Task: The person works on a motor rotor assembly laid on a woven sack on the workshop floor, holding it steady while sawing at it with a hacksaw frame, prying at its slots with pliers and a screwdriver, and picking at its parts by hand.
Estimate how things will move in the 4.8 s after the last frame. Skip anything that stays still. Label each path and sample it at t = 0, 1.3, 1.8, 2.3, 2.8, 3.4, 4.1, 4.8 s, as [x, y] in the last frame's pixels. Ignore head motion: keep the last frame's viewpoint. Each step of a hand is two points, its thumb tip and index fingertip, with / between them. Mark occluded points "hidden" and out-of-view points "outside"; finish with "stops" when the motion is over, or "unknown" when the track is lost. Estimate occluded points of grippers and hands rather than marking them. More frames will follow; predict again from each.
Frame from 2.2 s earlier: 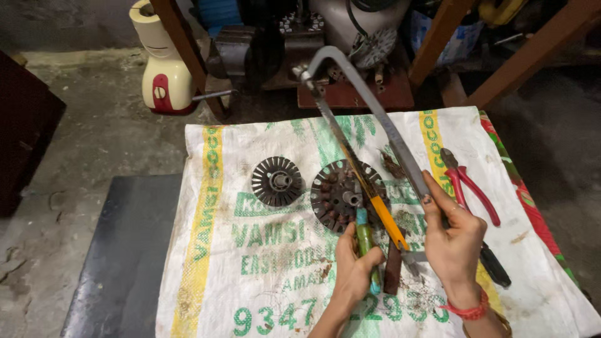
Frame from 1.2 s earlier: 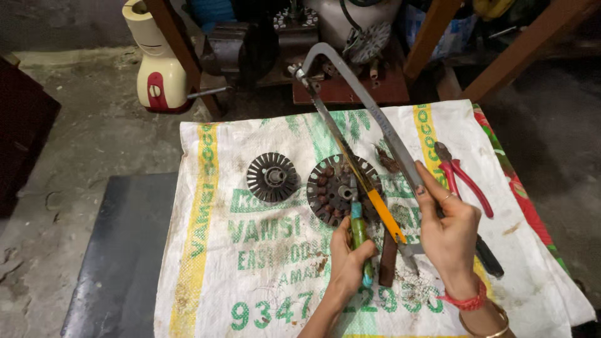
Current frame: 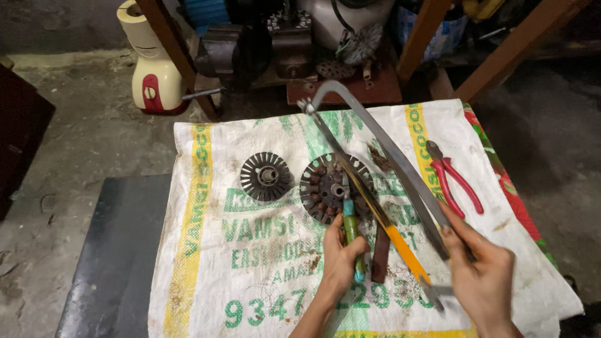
hacksaw with grey frame and orange blade: [393, 155] [395, 158] [395, 155] [394, 153] [396, 157] [371, 127] [394, 140] [377, 115]
green and blue handled pliers: [350, 223] [346, 221] [349, 221] [346, 219] [345, 219] [346, 221] [346, 221] [338, 208]
large slotted motor core with copper windings: [336, 189] [333, 188] [334, 187] [334, 187] [333, 187] [333, 188] [334, 186] [332, 175]
left hand: [363, 241]/[358, 224] [358, 238]/[354, 222] [360, 239]/[355, 222] [358, 237]/[355, 224] [358, 235]/[354, 223] [358, 236]/[354, 224] [359, 240]/[354, 227] [349, 225]/[346, 211]
right hand: [443, 229]/[445, 203] [450, 232]/[447, 204] [449, 231]/[446, 203] [444, 227]/[443, 201] [450, 229]/[448, 202] [411, 185]/[408, 162] [429, 212]/[430, 186] [414, 181]/[412, 157]

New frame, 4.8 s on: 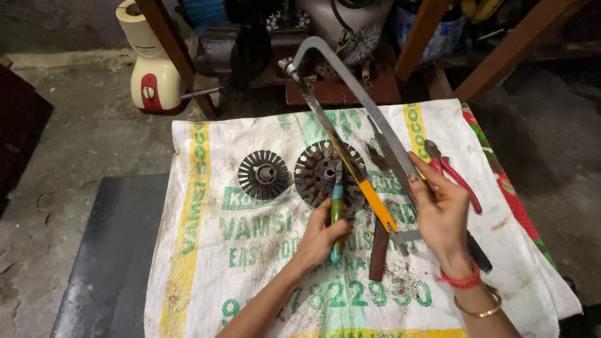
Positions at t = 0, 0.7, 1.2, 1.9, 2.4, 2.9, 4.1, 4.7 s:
hacksaw with grey frame and orange blade: [376, 115] [388, 129] [375, 121] [376, 117] [396, 142] [379, 126] [402, 148] [370, 111]
right hand: [413, 181]/[411, 157] [428, 194]/[426, 167] [414, 180]/[411, 157] [417, 173]/[413, 148] [442, 204]/[442, 177] [421, 188]/[417, 162] [450, 225]/[450, 195] [407, 173]/[405, 147]

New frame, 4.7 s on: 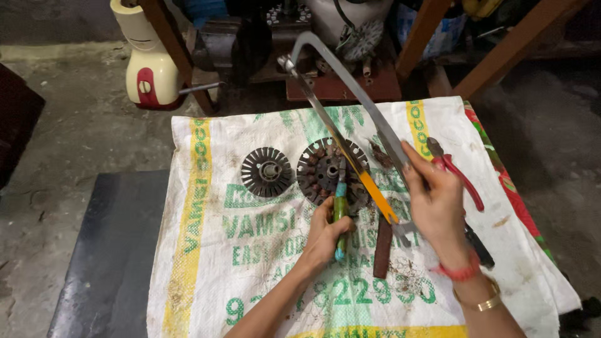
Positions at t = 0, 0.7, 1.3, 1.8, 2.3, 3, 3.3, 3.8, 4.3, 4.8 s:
hacksaw with grey frame and orange blade: [371, 108] [372, 98] [392, 135] [374, 102] [384, 130] [372, 103] [378, 133] [383, 107] [376, 111] [398, 134]
right hand: [408, 170]/[406, 145] [410, 159]/[409, 134] [435, 208]/[435, 183] [409, 163]/[407, 137] [423, 201]/[423, 176] [408, 162]/[405, 137] [419, 204]/[420, 178] [419, 177]/[420, 151] [411, 185]/[411, 158] [441, 210]/[442, 183]

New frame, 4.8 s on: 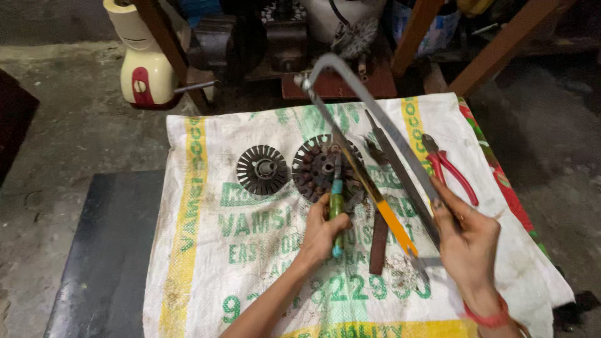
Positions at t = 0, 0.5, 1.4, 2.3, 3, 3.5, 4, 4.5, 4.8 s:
hacksaw with grey frame and orange blade: [393, 131] [373, 100] [362, 94] [372, 101] [392, 135] [373, 101] [398, 137] [372, 101] [381, 125]
right hand: [436, 206]/[437, 180] [405, 165]/[404, 138] [399, 150]/[396, 127] [410, 161]/[408, 136] [445, 214]/[446, 188] [402, 157]/[400, 134] [443, 214]/[443, 188] [405, 159]/[403, 133] [419, 204]/[421, 175]

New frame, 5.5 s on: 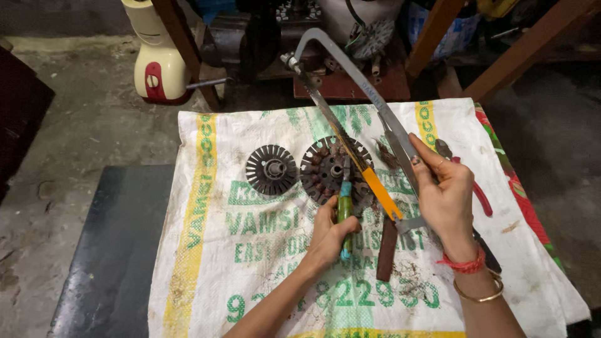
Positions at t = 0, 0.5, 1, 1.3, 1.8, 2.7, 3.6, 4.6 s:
hacksaw with grey frame and orange blade: [380, 104] [402, 147] [376, 107] [389, 131] [392, 113] [397, 141] [404, 149] [390, 148]
right hand: [414, 166]/[413, 141] [443, 235]/[446, 207] [413, 170]/[412, 143] [428, 213]/[428, 185] [429, 185]/[433, 160] [445, 221]/[446, 196] [452, 238]/[454, 210] [454, 227]/[453, 201]

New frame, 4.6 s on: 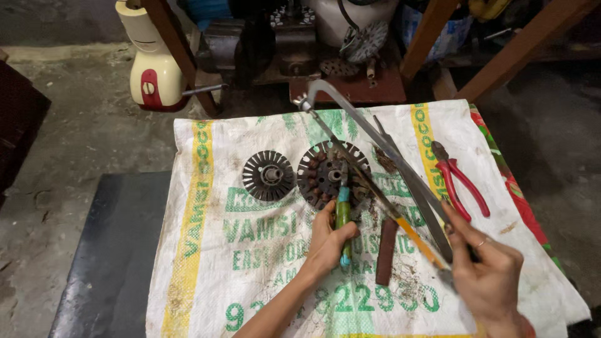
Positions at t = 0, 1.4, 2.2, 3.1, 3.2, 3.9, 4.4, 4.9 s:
hacksaw with grey frame and orange blade: [387, 150] [369, 151] [377, 152] [376, 155] [379, 159] [386, 160] [391, 168] [368, 135]
left hand: [354, 226]/[350, 209] [358, 225]/[346, 217] [360, 228]/[348, 215] [360, 227]/[348, 215] [362, 226]/[349, 217] [364, 227]/[350, 217] [362, 226]/[347, 215] [366, 230]/[350, 213]
right hand: [452, 229]/[451, 202] [473, 218]/[447, 188] [481, 214]/[456, 190] [481, 222]/[457, 197] [483, 230]/[459, 202] [492, 227]/[468, 202] [504, 236]/[481, 208] [451, 194]/[429, 167]

